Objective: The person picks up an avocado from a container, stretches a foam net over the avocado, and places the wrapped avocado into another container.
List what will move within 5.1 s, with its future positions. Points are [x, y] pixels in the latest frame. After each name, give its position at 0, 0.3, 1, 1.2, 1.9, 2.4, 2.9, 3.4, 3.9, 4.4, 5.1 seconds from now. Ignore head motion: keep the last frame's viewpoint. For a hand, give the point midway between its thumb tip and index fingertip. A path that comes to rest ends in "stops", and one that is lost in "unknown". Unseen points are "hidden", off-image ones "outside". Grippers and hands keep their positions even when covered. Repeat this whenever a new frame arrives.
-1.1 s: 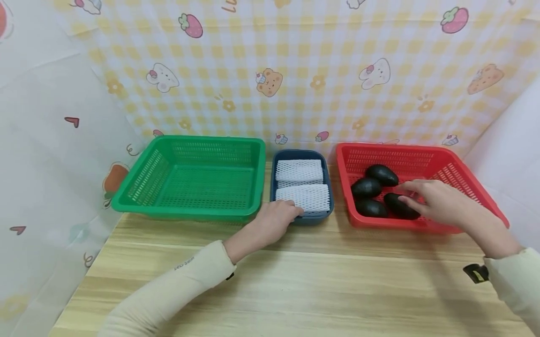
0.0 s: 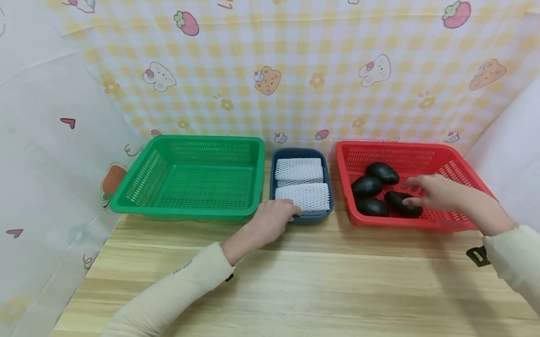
dark avocado: [403, 204] [403, 204] [403, 204] [403, 204] [403, 204] [403, 204] [404, 205] [404, 193] [403, 187] [395, 188] [362, 200]
right hand: [402, 199] [403, 199] [399, 200] [398, 202] [397, 202] [396, 203] [396, 204] [398, 196] [397, 191] [389, 192] [358, 205]

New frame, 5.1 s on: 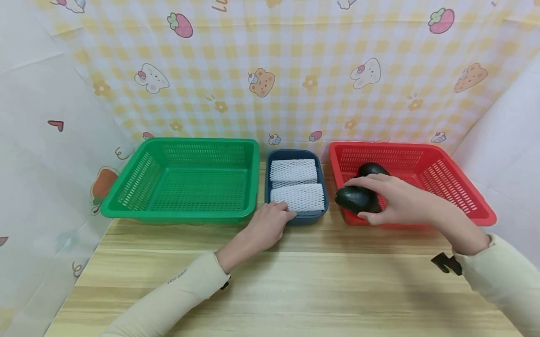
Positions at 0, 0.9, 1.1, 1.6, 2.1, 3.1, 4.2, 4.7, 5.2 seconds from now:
dark avocado: [357, 199] [332, 220] [325, 226] [314, 244] [308, 249] stops
left hand: [286, 220] [287, 220] [287, 220] [286, 219] [286, 220] [296, 205] [294, 199] stops
right hand: [352, 204] [327, 224] [320, 230] [311, 247] [305, 251] stops

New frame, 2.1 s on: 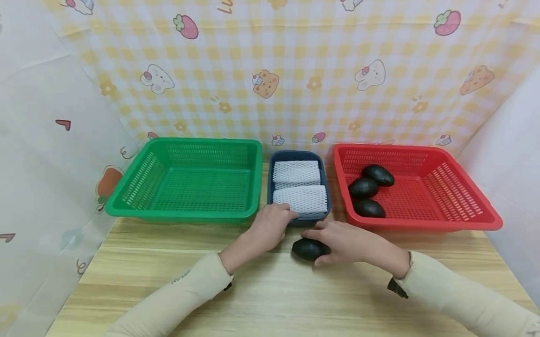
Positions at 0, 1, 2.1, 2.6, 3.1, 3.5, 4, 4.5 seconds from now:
white foam net sleeve: [300, 199] [300, 199] [302, 201] [302, 201] [306, 199] [306, 198] [301, 199] [289, 193]
left hand: [289, 221] [298, 206] [296, 200] [296, 202] [297, 199] [296, 198] [289, 197] [274, 195]

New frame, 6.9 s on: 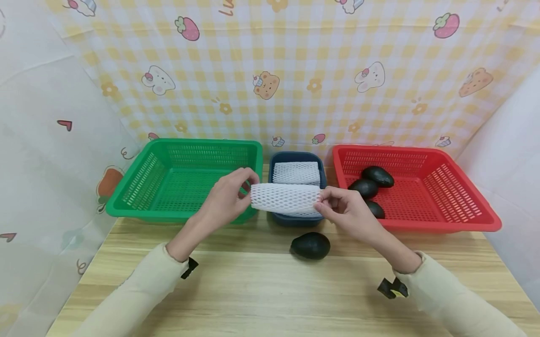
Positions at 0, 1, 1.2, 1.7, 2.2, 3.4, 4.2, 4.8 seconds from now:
dark avocado: [310, 246] [310, 246] [310, 246] [310, 246] [310, 246] [311, 248] [330, 224] [343, 206]
white foam net sleeve: [286, 198] [279, 211] [278, 212] [289, 199] [286, 203] [284, 208] [283, 205] [281, 202]
right hand: [314, 208] [302, 243] [301, 243] [317, 204] [315, 238] [310, 251] [328, 228] [343, 211]

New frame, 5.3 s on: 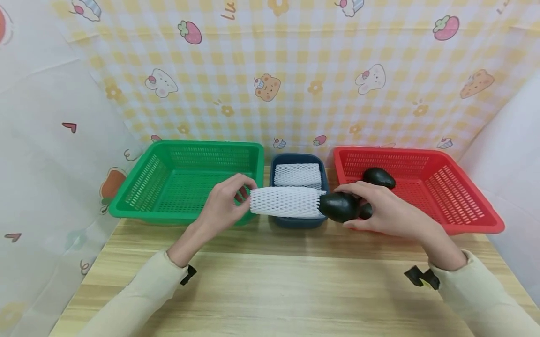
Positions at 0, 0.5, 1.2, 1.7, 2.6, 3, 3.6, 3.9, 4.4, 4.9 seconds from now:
dark avocado: [339, 207] [326, 204] [314, 205] [316, 208] [308, 208] [306, 206] [301, 204] [300, 204] [297, 204] [293, 205]
left hand: [250, 195] [250, 195] [254, 198] [255, 194] [285, 206] stops
right hand: [338, 212] [327, 206] [314, 208] [315, 210] [309, 210] [311, 207] [314, 207] [314, 207] [313, 208] [308, 209]

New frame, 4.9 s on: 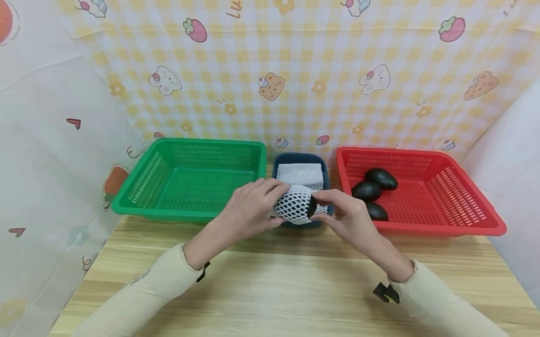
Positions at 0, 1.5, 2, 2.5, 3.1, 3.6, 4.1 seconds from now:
dark avocado: [296, 204] [289, 205] [289, 205] [288, 206] [267, 201] [239, 192] [222, 186]
white foam net sleeve: [291, 204] [289, 205] [289, 205] [289, 206] [271, 201] [243, 191] [226, 186]
left hand: [284, 205] [286, 207] [289, 208] [288, 208] [268, 202] [241, 193] [222, 186]
right hand: [311, 209] [302, 213] [299, 213] [298, 212] [334, 210] [355, 227] [360, 230]

